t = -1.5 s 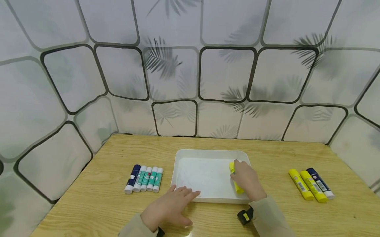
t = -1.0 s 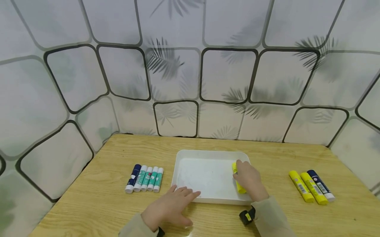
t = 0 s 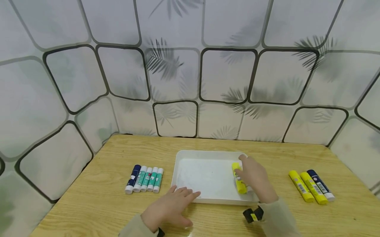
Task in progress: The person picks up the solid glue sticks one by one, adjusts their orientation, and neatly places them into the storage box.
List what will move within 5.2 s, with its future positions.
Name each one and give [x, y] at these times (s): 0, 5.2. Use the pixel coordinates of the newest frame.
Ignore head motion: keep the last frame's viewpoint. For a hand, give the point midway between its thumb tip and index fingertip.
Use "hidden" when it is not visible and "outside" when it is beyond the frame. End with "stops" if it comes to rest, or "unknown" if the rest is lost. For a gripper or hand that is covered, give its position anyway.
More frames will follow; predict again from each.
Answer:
slim yellow glue stick: [301, 186] [288, 179]
right hand: [237, 165] [285, 170]

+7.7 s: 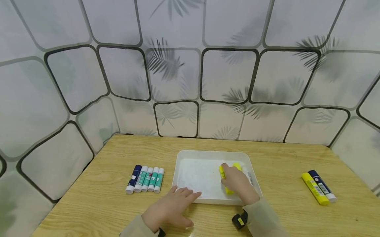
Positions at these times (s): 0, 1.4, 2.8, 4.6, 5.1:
right hand: [221, 172] [227, 172] [261, 164] unknown

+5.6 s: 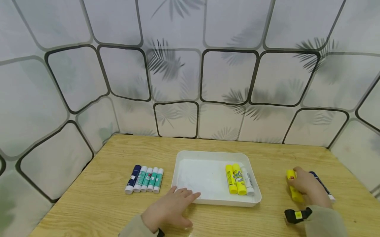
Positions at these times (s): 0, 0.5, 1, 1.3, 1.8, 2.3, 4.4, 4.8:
yellow glue stick with red logo: [294, 186] [275, 172] [252, 167] [236, 165] [226, 169] [223, 172] [219, 180] [221, 180]
right hand: [290, 174] [272, 162] [247, 156] [233, 156] [223, 160] [219, 163] [215, 173] [217, 172]

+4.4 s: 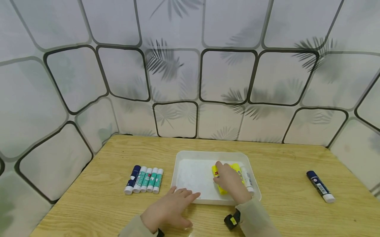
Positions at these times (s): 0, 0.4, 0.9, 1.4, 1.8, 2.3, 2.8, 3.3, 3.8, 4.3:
right hand: [215, 173] [217, 172] [219, 171] [219, 171] [219, 171] [219, 171] [220, 167] [227, 161] [240, 162] [262, 164]

